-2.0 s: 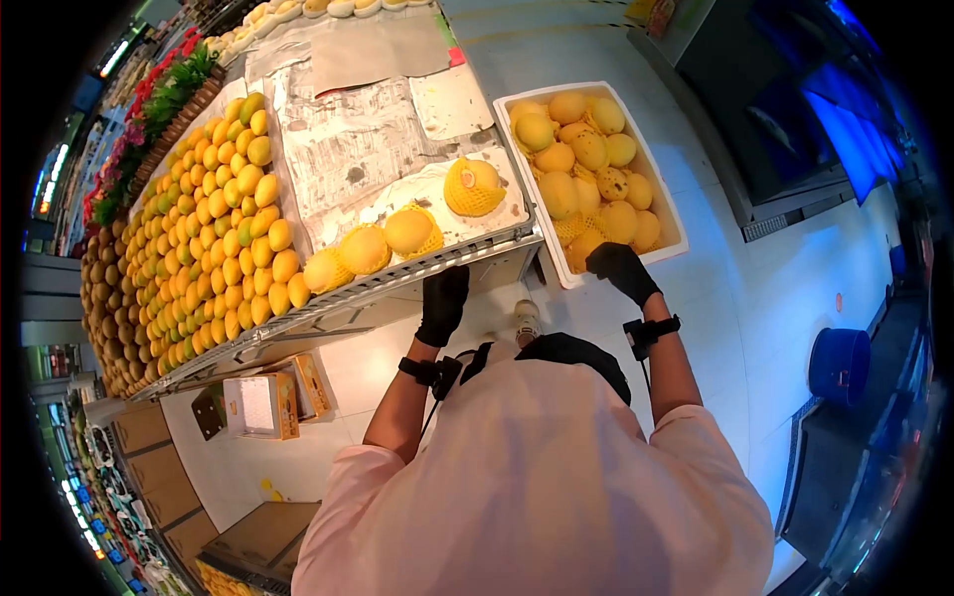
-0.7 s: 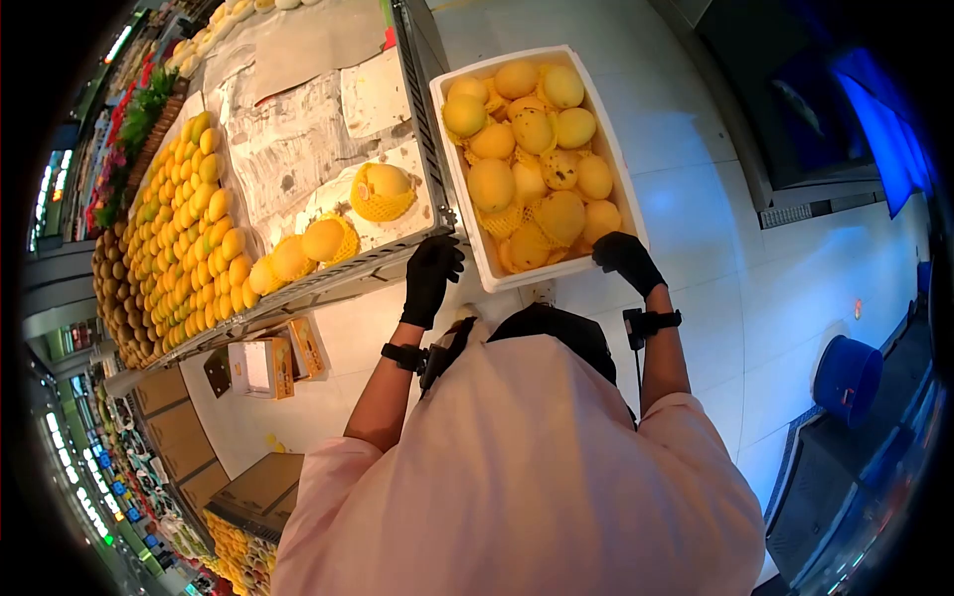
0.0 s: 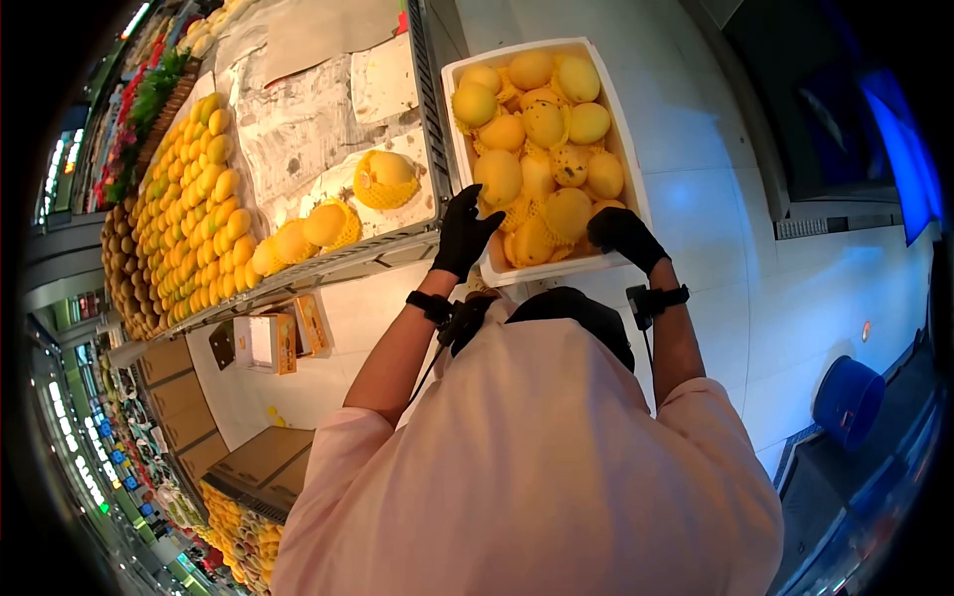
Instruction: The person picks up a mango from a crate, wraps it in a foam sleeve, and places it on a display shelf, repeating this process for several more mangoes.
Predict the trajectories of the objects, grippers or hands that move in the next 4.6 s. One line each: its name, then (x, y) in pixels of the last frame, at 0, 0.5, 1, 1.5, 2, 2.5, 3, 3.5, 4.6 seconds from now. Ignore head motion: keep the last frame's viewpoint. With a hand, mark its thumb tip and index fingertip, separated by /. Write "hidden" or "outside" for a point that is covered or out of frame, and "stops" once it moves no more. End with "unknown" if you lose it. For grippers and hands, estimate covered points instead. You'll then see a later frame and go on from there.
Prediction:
large yellow mango: (498, 176) (506, 174) (514, 172) (514, 182) (497, 179) (462, 171) (476, 178) (435, 190) (593, 166)
left hand: (503, 214)/(483, 191) (527, 188)/(493, 150) (532, 197)/(502, 162) (530, 201)/(512, 159) (485, 167)/(494, 149) (495, 202)/(416, 137) (418, 184)/(424, 148) (487, 214)/(457, 169) (469, 207)/(468, 208)
right hand: (594, 224)/(593, 230) (627, 246)/(618, 247) (639, 260)/(631, 259) (635, 256)/(627, 255) (565, 200)/(549, 188) (493, 206)/(468, 176) (489, 197)/(494, 122) (506, 191)/(501, 137) (561, 201)/(596, 141)

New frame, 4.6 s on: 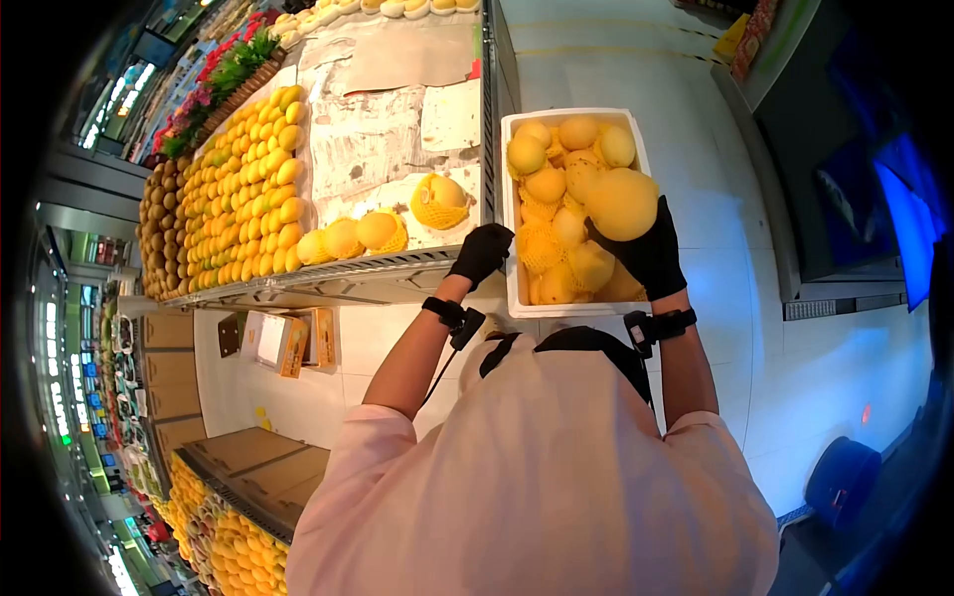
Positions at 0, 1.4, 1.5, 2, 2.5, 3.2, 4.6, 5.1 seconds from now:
large yellow mango: (622, 204) (680, 273) (669, 264) (612, 225) (592, 203) (595, 191) (585, 187) (567, 181)
yellow foam net sleeve: (537, 244) (542, 246) (550, 241) (553, 188) (563, 170) (571, 187) (556, 186) (545, 194)
left hand: (511, 236)/(509, 238) (532, 221)/(537, 223) (528, 215)/(538, 217) (519, 203)/(530, 182) (542, 209)/(556, 167) (549, 175)/(524, 137) (531, 178)/(497, 132) (533, 180)/(537, 148)
right hand: (593, 229)/(626, 185) (677, 289)/(675, 261) (693, 282)/(667, 252) (625, 236)/(605, 214) (614, 211)/(590, 192) (622, 196)/(589, 179) (613, 197)/(584, 171) (583, 208)/(594, 166)

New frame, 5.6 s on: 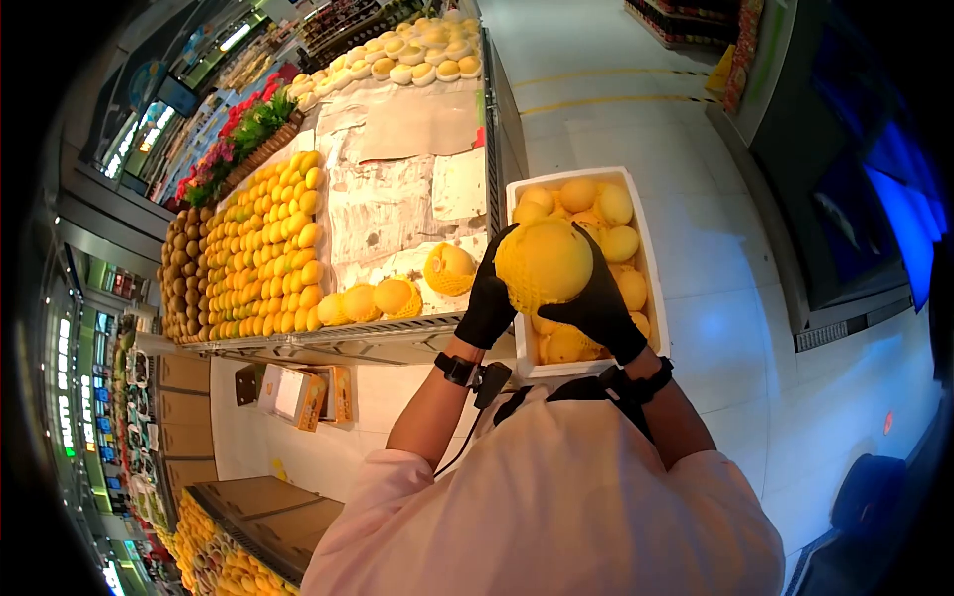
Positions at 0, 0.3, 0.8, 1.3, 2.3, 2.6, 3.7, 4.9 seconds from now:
large yellow mango: (547, 261) (543, 280) (575, 294) (571, 287) (469, 257) (460, 270) stops
yellow foam net sleeve: (523, 274) (525, 294) (564, 314) (559, 302) (462, 272) (453, 284) (472, 291) (471, 287)
mango in yellow foam net: (449, 270) (449, 270) (449, 270) (447, 274) (423, 294) (420, 292) (431, 288) (428, 290)
left hand: (510, 268)/(518, 230) (520, 295)/(507, 237) (504, 285)/(497, 255) (463, 277)/(458, 238) (423, 305)/(431, 278) (421, 305)/(429, 276) (432, 296)/(429, 272) (420, 307)/(417, 262)
right hand: (534, 311)/(564, 233) (544, 324)/(560, 251) (579, 315)/(576, 281) (572, 300)/(576, 270) (447, 280)/(469, 234) (437, 287)/(460, 247) (442, 282)/(441, 248) (450, 297)/(446, 246)

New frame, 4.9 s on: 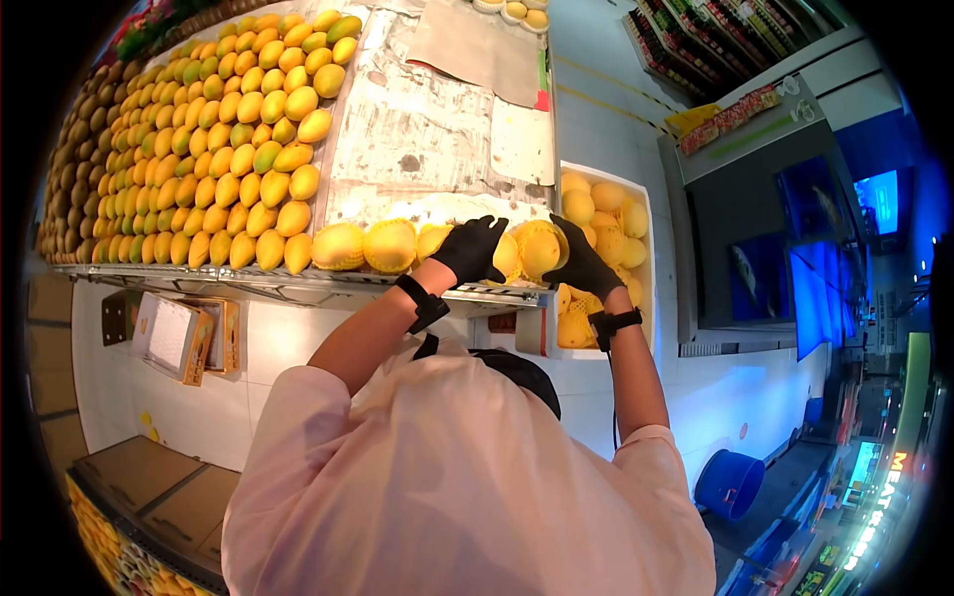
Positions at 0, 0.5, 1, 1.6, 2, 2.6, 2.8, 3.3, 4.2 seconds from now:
left hand: (499, 277)/(505, 222) (514, 281)/(495, 291) (535, 323)/(512, 328) (549, 291)/(527, 300) (585, 282)/(575, 302) (611, 305)/(610, 311) (604, 316)/(603, 321) (587, 323)/(586, 325) (586, 322)/(585, 325)
right hand: (541, 276)/(551, 220) (604, 259)/(602, 278) (620, 323)/(615, 312) (630, 340)/(621, 343) (619, 350)/(616, 356) (630, 277)/(635, 271) (621, 266)/(638, 243) (600, 257)/(627, 235) (606, 240)/(614, 232)

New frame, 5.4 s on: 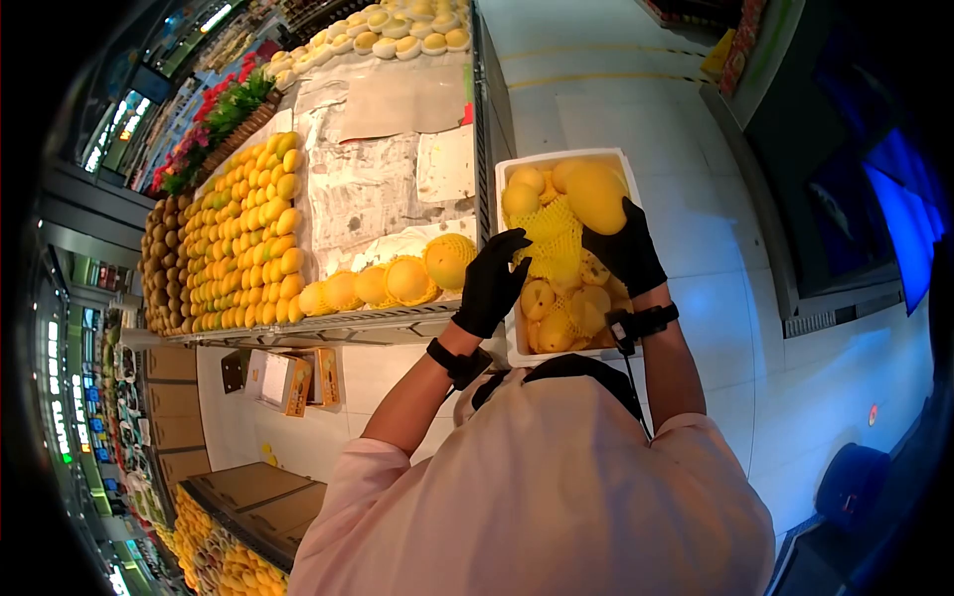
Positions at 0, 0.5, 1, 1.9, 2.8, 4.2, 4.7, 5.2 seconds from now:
yellow mango: (596, 198) (593, 215) (554, 250) (554, 254) (555, 240) (484, 268) (470, 298) (429, 302)
yellow foam net sleeve: (550, 243) (504, 230) (501, 227) (533, 220) (528, 230) (483, 291) (458, 313) (418, 316)
left hand: (528, 260)/(525, 240) (475, 245)/(475, 233) (485, 247)/(483, 210) (509, 262)/(533, 219) (499, 247)/(487, 226) (502, 279)/(496, 251) (437, 283)/(465, 269) (393, 291)/(413, 278)
right hand: (582, 232)/(588, 197) (619, 214)/(592, 207) (563, 266)/(549, 248) (562, 261)/(559, 242) (559, 264)/(572, 222) (504, 310)/(502, 230) (474, 329)/(454, 273) (420, 309)/(418, 262)

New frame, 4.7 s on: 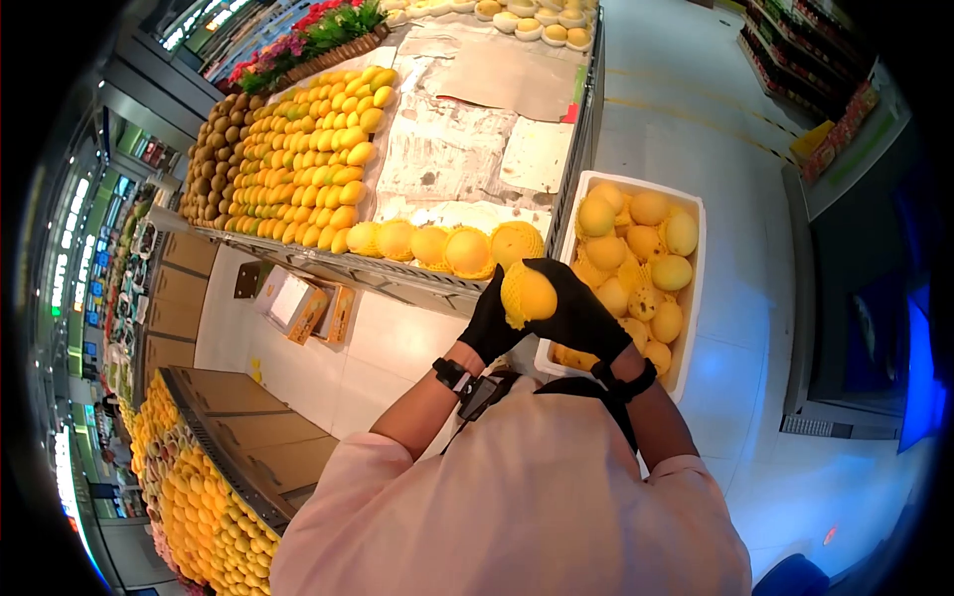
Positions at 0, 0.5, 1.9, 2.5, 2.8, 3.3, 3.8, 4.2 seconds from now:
yellow mango: (531, 292) (486, 281) (375, 199) stops
yellow foam net sleeve: (516, 302) (471, 292) (358, 208) stops
left hand: (505, 267)/(535, 263) (454, 259)/(478, 253) (341, 232)/(351, 227) (326, 232)/(336, 228) (324, 224)/(331, 222) (338, 208)/(335, 223) (391, 206)/(383, 223) (419, 202)/(412, 219)
right hand: (528, 324)/(530, 264) (479, 286)/(491, 239) (351, 196)/(374, 185) (359, 190)/(381, 186) (363, 183)/(375, 187) (499, 265)/(499, 267) (558, 354)/(553, 350) (595, 358)/(589, 364)

